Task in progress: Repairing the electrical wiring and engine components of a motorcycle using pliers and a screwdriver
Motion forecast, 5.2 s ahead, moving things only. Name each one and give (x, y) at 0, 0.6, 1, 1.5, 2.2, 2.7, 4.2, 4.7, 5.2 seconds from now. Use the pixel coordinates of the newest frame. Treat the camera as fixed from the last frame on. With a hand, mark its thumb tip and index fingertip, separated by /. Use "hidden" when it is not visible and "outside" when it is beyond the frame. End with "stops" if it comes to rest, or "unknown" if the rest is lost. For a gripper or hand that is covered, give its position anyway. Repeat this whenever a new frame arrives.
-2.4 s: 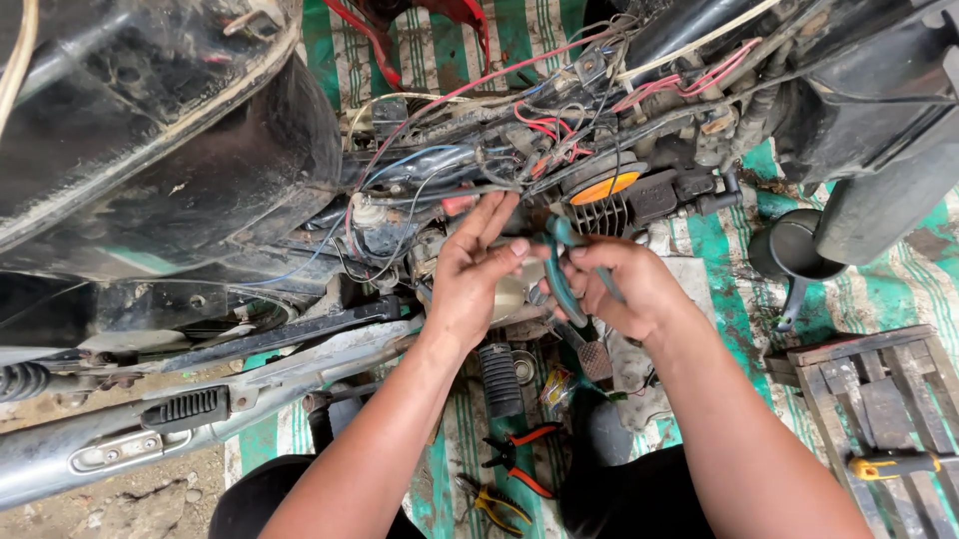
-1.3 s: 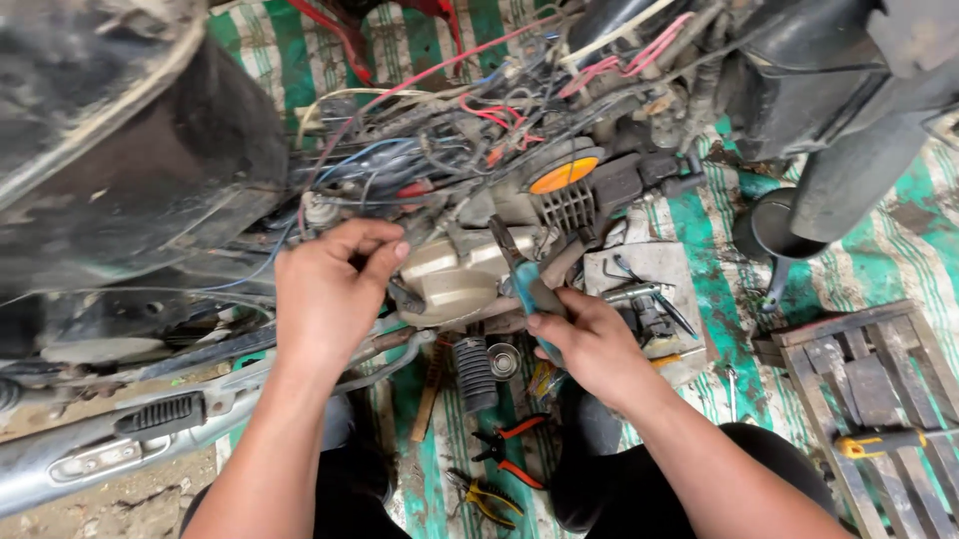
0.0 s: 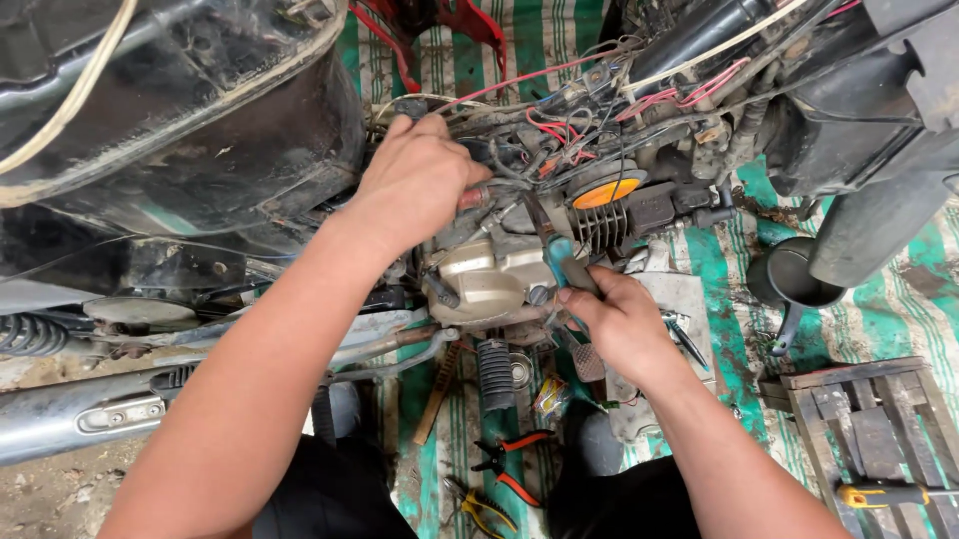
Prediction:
teal-handled pliers: (560, 258) (547, 226) (503, 284) (494, 268) (491, 272) (494, 267) (504, 264) (498, 284) (493, 268)
left hand: (479, 189)/(462, 204) (469, 191)/(462, 187) (447, 205)/(460, 190) (441, 196)/(456, 171) (444, 195)/(460, 172) (426, 197)/(448, 181) (435, 200)/(439, 191) stops
right hand: (567, 295)/(567, 304) (549, 259)/(557, 266) (521, 324)/(503, 319) (500, 314)/(499, 308) (494, 310)/(493, 314) (503, 304)/(496, 306) (523, 309)/(525, 308) (519, 328)/(513, 321) (515, 310)/(503, 306)

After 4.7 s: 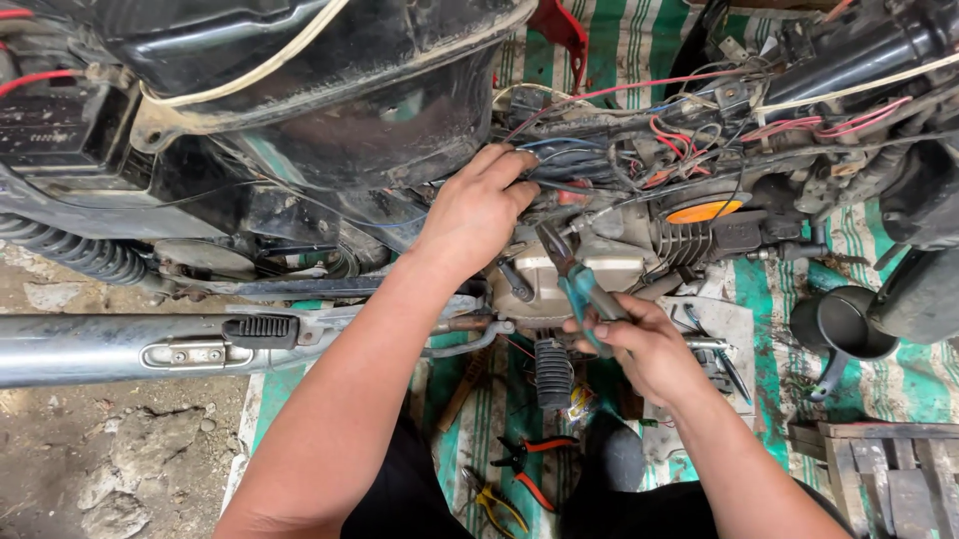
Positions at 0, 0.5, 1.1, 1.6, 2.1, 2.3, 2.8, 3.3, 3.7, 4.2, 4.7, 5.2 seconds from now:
teal-handled pliers: (578, 284) (579, 268) (581, 269) (587, 265) (580, 265) (579, 266) (557, 270) (526, 340) (606, 282) (573, 317) (604, 260) (629, 268)
left hand: (530, 189)/(532, 187) (531, 189)/(534, 188) (530, 187)/(534, 185) (534, 186)/(535, 186) (535, 186)/(533, 191) (537, 185)/(533, 190) (509, 194)/(518, 191) (499, 184)/(515, 184) (547, 196)/(574, 176) (575, 179)/(553, 169) (533, 192)/(554, 166) (536, 202)/(541, 187)
right hand: (594, 332)/(589, 324) (597, 313)/(584, 307) (586, 311)/(581, 319) (594, 314)/(594, 314) (588, 312)/(584, 312) (588, 313)/(584, 307) (563, 317)/(557, 322) (546, 374)/(546, 376) (612, 328)/(603, 324) (583, 350)/(594, 364) (604, 305)/(616, 305) (613, 322)/(617, 311)

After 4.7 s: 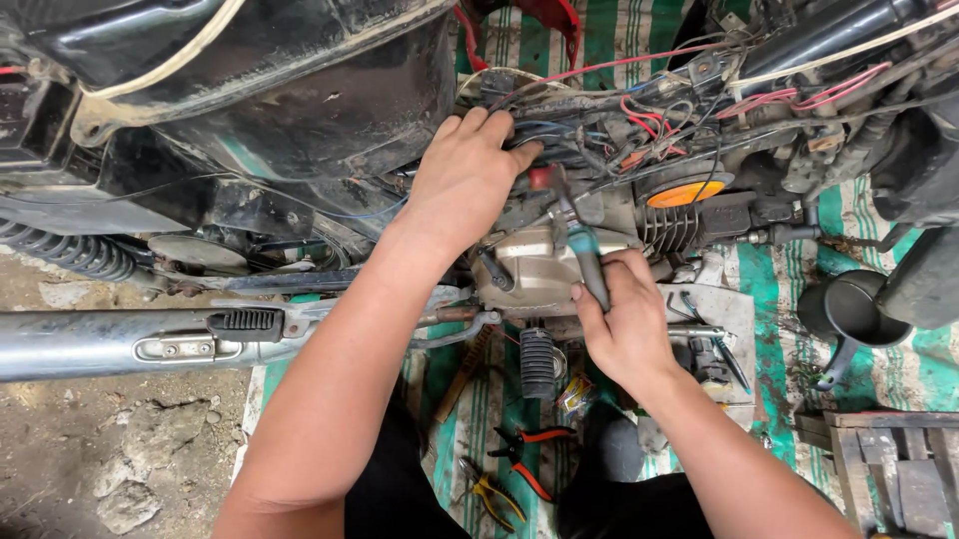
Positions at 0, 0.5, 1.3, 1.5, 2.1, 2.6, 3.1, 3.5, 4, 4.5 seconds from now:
teal-handled pliers: (583, 244) (604, 251) (579, 254) (554, 251) (598, 246) (567, 259) (563, 285) (527, 367) (533, 351) (542, 335)
left hand: (508, 177)/(528, 150) (513, 188)/(517, 172) (517, 171)/(524, 170) (514, 167)/(521, 169) (522, 170)/(523, 177) (520, 171)/(524, 176) (535, 195)/(525, 182) (534, 201)/(516, 190) (556, 189)/(524, 176) (524, 213)/(519, 184)
right hand: (583, 290)/(596, 290) (588, 306)/(594, 296) (581, 300)/(570, 302) (559, 290)/(552, 299) (589, 288)/(566, 280) (575, 297)/(568, 315) (563, 317)/(558, 334) (553, 387)/(547, 378) (556, 390)/(562, 373) (575, 372)/(563, 341)

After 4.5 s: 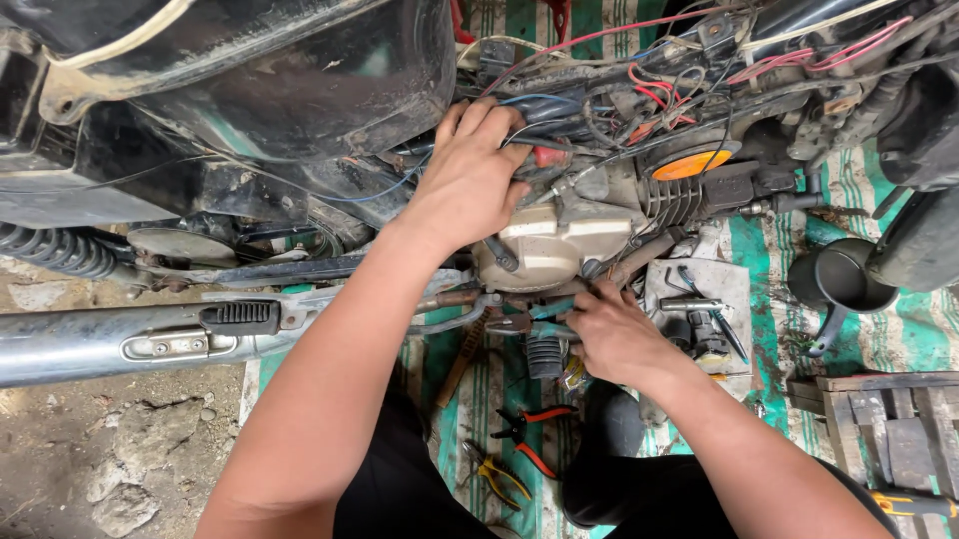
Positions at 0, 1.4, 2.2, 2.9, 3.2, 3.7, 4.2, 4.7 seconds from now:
teal-handled pliers: (544, 317) (565, 333) (564, 342) (569, 339) (572, 341) (569, 341) (563, 341) (558, 342)
left hand: (527, 192)/(520, 162) (550, 176)/(523, 158) (543, 191)/(540, 151) (554, 146)/(531, 146) (540, 176)/(527, 163) (541, 141)/(526, 151) (565, 171)/(552, 140) (573, 144)/(560, 156)
right hand: (579, 353)/(565, 322) (593, 361)/(598, 356) (599, 367)/(601, 360) (601, 366)/(606, 362) (605, 368)/(609, 362) (600, 369)/(606, 364) (592, 367)/(599, 366) (584, 371)/(589, 363)

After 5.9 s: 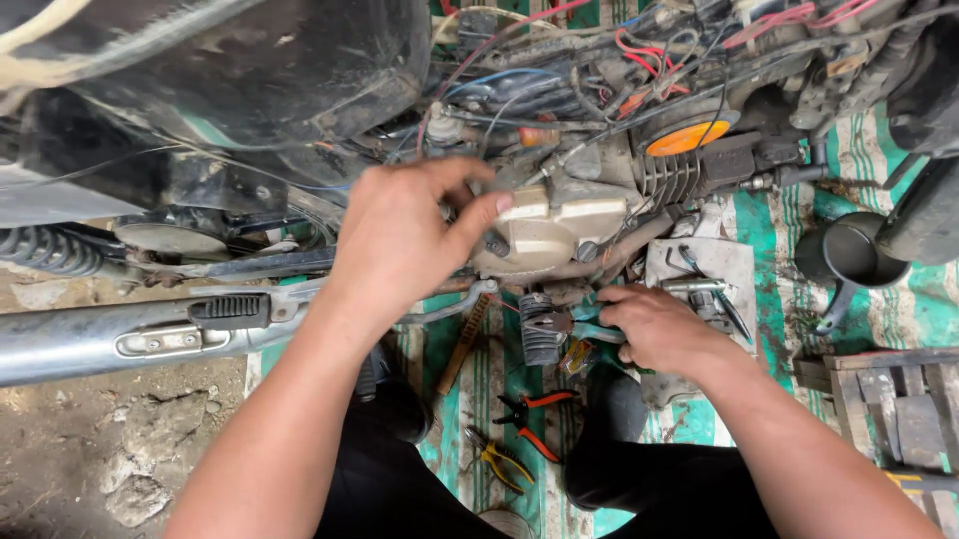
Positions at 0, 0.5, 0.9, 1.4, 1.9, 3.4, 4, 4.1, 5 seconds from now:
left hand: (513, 194)/(503, 179) (511, 192)/(493, 227) (504, 157)/(515, 133) (516, 153)/(515, 138) (515, 153)/(507, 142) (513, 158)/(518, 143) (510, 150)/(506, 147) (506, 137)/(504, 140) (496, 149)/(508, 148)
right hand: (626, 361)/(601, 322) (584, 270)/(590, 249) (543, 171)/(547, 118) (533, 152)/(545, 122) (535, 169)/(532, 136) (535, 181)/(541, 161) (541, 174)/(542, 157) (542, 173)/(544, 160) (536, 170)/(523, 150)

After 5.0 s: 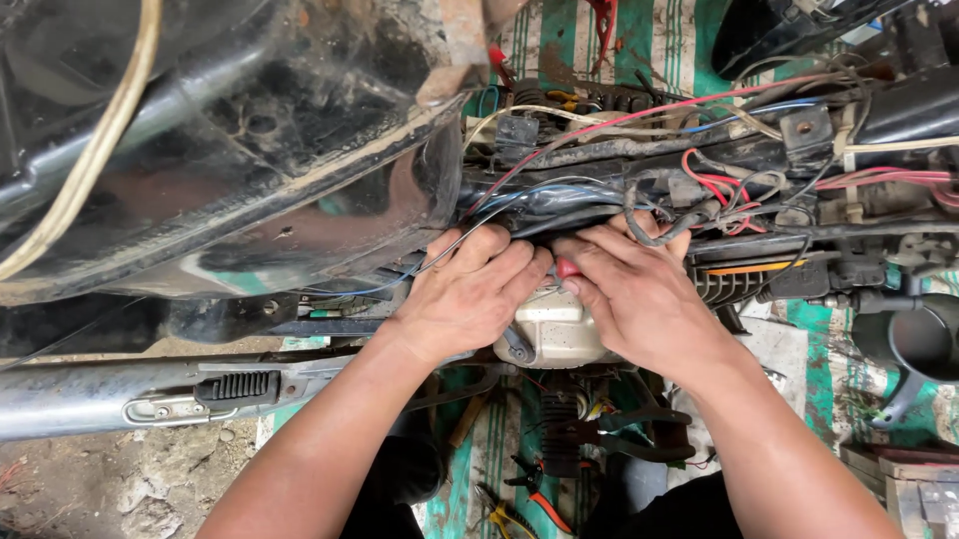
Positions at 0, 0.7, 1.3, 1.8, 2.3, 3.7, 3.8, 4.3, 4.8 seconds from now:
red and amber fuel filter: (566, 268) (567, 271) (569, 274) (571, 277) (565, 271) (565, 278) (568, 278) (577, 291) (603, 292)
left hand: (528, 270)/(541, 260) (534, 276)/(536, 267) (530, 278)/(537, 269) (523, 271)/(535, 262) (526, 277)/(536, 268) (508, 264)/(535, 254) (513, 272)/(538, 258) (517, 292)/(541, 272) (540, 283)/(551, 262)
right hand: (571, 280)/(558, 256) (567, 284)/(554, 257) (557, 283)/(543, 239) (564, 281)/(567, 264) (559, 283)/(554, 258) (550, 299)/(574, 280) (552, 300)/(575, 279) (559, 294)/(583, 285) (580, 302)/(596, 292)

